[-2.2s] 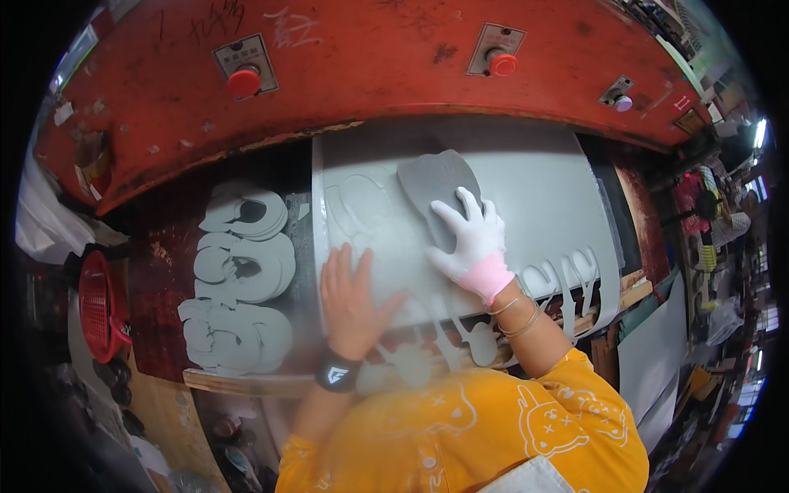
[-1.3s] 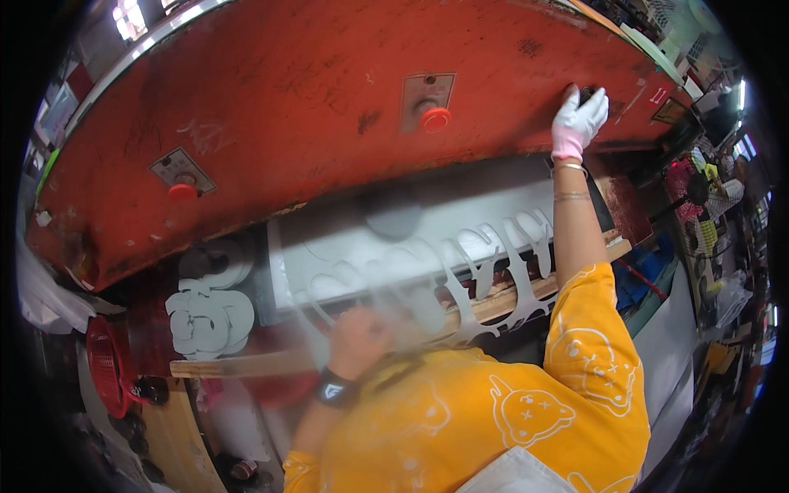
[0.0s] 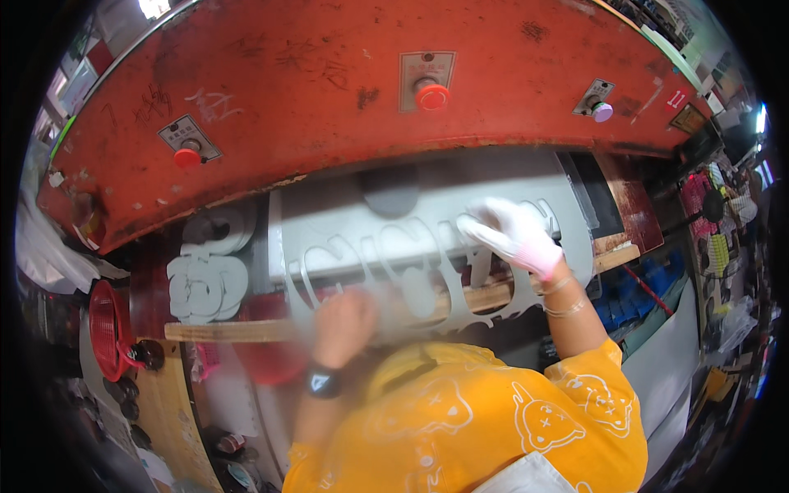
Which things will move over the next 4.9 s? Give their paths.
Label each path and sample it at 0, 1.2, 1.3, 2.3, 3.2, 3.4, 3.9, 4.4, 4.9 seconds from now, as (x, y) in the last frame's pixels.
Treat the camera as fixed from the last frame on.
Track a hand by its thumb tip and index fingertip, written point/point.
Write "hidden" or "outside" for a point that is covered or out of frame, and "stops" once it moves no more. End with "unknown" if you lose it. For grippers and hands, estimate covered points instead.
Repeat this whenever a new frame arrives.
dark sole-shaped cutting die: (390, 189) (461, 218) (460, 215) hidden (446, 194) (441, 199) (486, 220) (519, 217) (521, 231)
large grey sheet with cutouts: (419, 234) (428, 270) (428, 267) (428, 205) (426, 241) (431, 252) (424, 264) (435, 260) (433, 280)
sliding press table with wooden edge: (413, 311) (430, 388) (430, 388) (430, 258) (434, 325) (444, 357) (444, 388) (444, 388) (450, 376)
left hand: (376, 306)/(363, 312) (387, 322)/(362, 284) (384, 319)/(362, 284) (385, 242)/(373, 243) (399, 316)/(387, 317) (423, 315)/(407, 297) (427, 341)/(417, 301) (426, 339)/(415, 300) (410, 379)/(404, 379)
right hand: (468, 233)/(470, 214) (458, 273)/(459, 232) (457, 269)/(459, 229) (558, 199)/(570, 192) (498, 215)/(520, 179) (429, 251)/(445, 197) (505, 252)/(496, 210) (508, 265)/(517, 222) (576, 210)/(599, 190)

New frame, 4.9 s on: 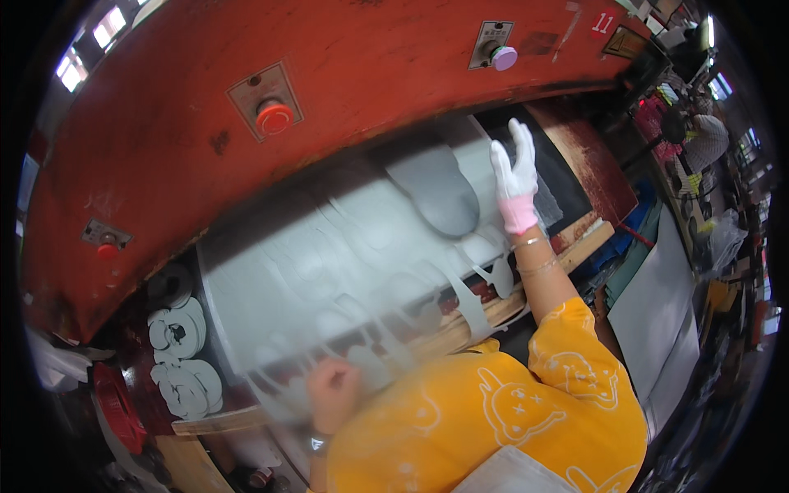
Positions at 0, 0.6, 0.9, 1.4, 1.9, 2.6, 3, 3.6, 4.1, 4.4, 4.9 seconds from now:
dark sole-shaped cutting die: (435, 187) hidden hidden hidden (470, 276) (597, 263) (604, 289) stops
large grey sheet with cutouts: (351, 259) (374, 281) (372, 275) (379, 282) (403, 321) (430, 329) (438, 332) (426, 334) stops
sliding press table with wooden edge: (407, 355) (410, 333) (402, 322) (404, 322) (451, 396) (474, 407) stops
bunch of grey cut pieces: hidden hidden hidden hidden hidden hidden hidden hidden (534, 370) (539, 361) (421, 328)
left hand: (358, 366)/(352, 367) (366, 357)/(359, 360) (360, 353)/(354, 356) (367, 360)/(360, 367) (439, 416)/(431, 416) (508, 366)/(513, 334) (520, 388)/(523, 355) (532, 374)/(537, 353) (524, 384)/(545, 361) (529, 368)/(532, 358) (378, 330)/(399, 348)
right hand: (488, 148)/(511, 122) (541, 177)/(574, 152) (530, 249)/(534, 244) (532, 266)/(541, 259) (467, 326)/(474, 272) (592, 289)/(602, 254) (578, 303)/(585, 277) (551, 323)/(548, 311) (550, 324)/(549, 313) (554, 332)/(553, 319) (537, 370)/(538, 365)

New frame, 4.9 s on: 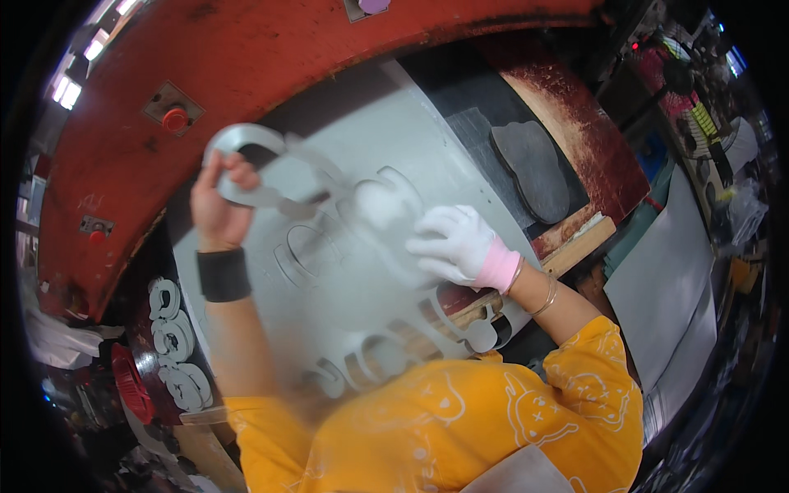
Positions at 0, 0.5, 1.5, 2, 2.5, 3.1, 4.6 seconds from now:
grey U-shaped cutout: hidden hidden (359, 295) (537, 190) (399, 161) (440, 150) (571, 134)
bunch of grey cut pieces: (253, 160) (334, 280) hidden hidden hidden hidden hidden
left hand: (211, 151)/(224, 168) (336, 299)/(333, 252) (320, 227)/(312, 193) (313, 226)/(309, 196) (401, 281)/(424, 242) (409, 272)/(433, 258) (314, 265)/(316, 228)
right hand: (429, 261)/(425, 249) (445, 235)/(437, 225) (361, 342)/(354, 333) (571, 199)/(555, 190) (442, 177)/(414, 153) (482, 171)/(452, 155) (578, 144)/(574, 134)

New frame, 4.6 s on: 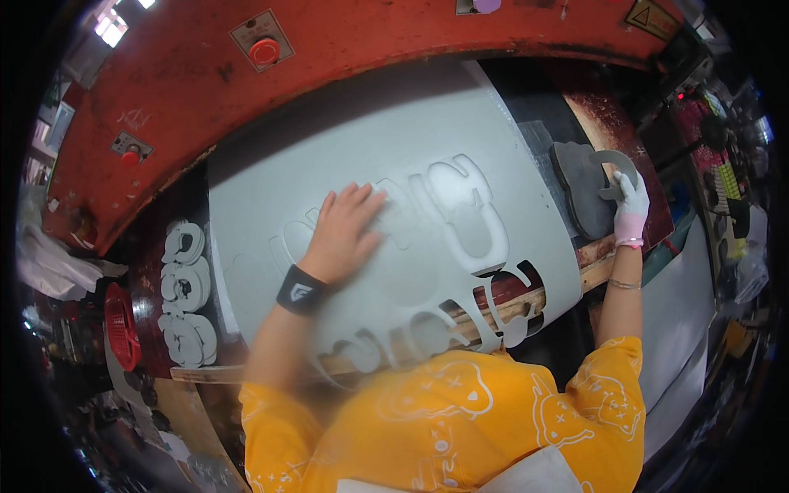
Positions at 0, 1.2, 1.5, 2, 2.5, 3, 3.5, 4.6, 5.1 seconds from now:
bunch of grey cut pieces: hidden (368, 221) (337, 230) (383, 264) (439, 258) (409, 250) (398, 265) (195, 236) (215, 199)
left hand: (366, 235)/(379, 198) (364, 236)/(359, 219) (329, 226)/(337, 213) (376, 250)/(379, 248) (427, 256)/(431, 243) (405, 264)/(408, 213) (400, 271)/(405, 242) (188, 234)/(185, 233) (207, 188)/(197, 193)
right hand: (623, 174)/(621, 164) (618, 174)/(615, 163) (614, 182)/(617, 159) (436, 253)/(426, 219) (462, 237)/(451, 225) (434, 238)/(421, 228) (415, 250)/(407, 237) (464, 222)/(461, 209) (470, 226)/(466, 215)

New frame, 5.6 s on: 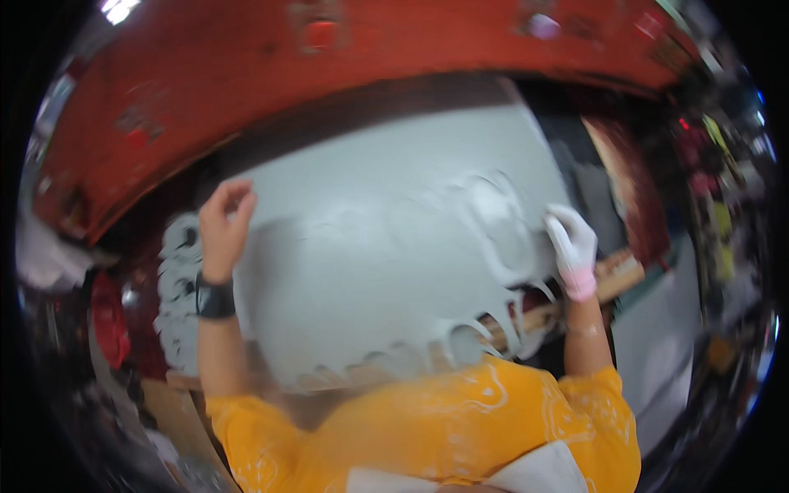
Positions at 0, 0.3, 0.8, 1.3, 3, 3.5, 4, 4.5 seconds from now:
bunch of grey curved cutouts: hidden hidden hidden (430, 212) (336, 125) (355, 138) (432, 175) (281, 130)
left hand: (256, 205)/(254, 191) (447, 305)/(461, 277) (450, 290)/(460, 267) (415, 193)/(426, 213) (316, 97)/(336, 110) (359, 140)/(350, 131) (424, 201)/(408, 166) (287, 136)/(272, 115)
right hand: (548, 221)/(546, 210) (545, 216)/(542, 205) (546, 210)/(539, 202) (449, 288)/(427, 261) (403, 192)/(416, 190) (410, 200)/(416, 190) (428, 180)/(428, 170) (418, 189)/(438, 189)

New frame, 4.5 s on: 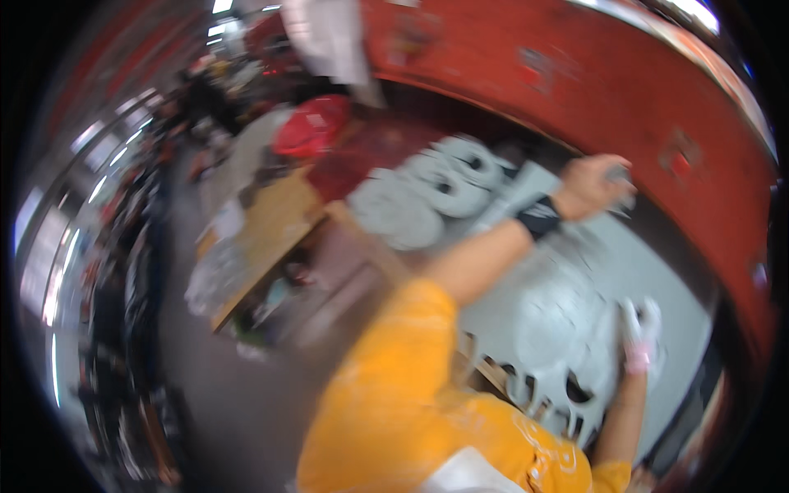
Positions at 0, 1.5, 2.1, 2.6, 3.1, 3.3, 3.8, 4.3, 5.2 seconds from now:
bunch of grey curved cutouts: (619, 187) (572, 194) (490, 318) (500, 309) (488, 266) (486, 246) hidden hidden (511, 205)
left hand: (621, 195)/(620, 172) (569, 144)/(581, 164) (476, 326)/(509, 309) (487, 314)/(519, 293) (476, 279)/(501, 254) (483, 253)/(494, 238) (463, 252)/(477, 241) (459, 219)/(460, 214) (506, 167)/(491, 178)
right hand: (628, 304)/(635, 317) (535, 352)/(543, 325) (539, 348)/(542, 326) (573, 264)/(579, 255) (565, 238)/(565, 238) (567, 233)/(567, 233) (564, 220)/(567, 218) (707, 417)/(698, 426) (484, 321)/(492, 290)

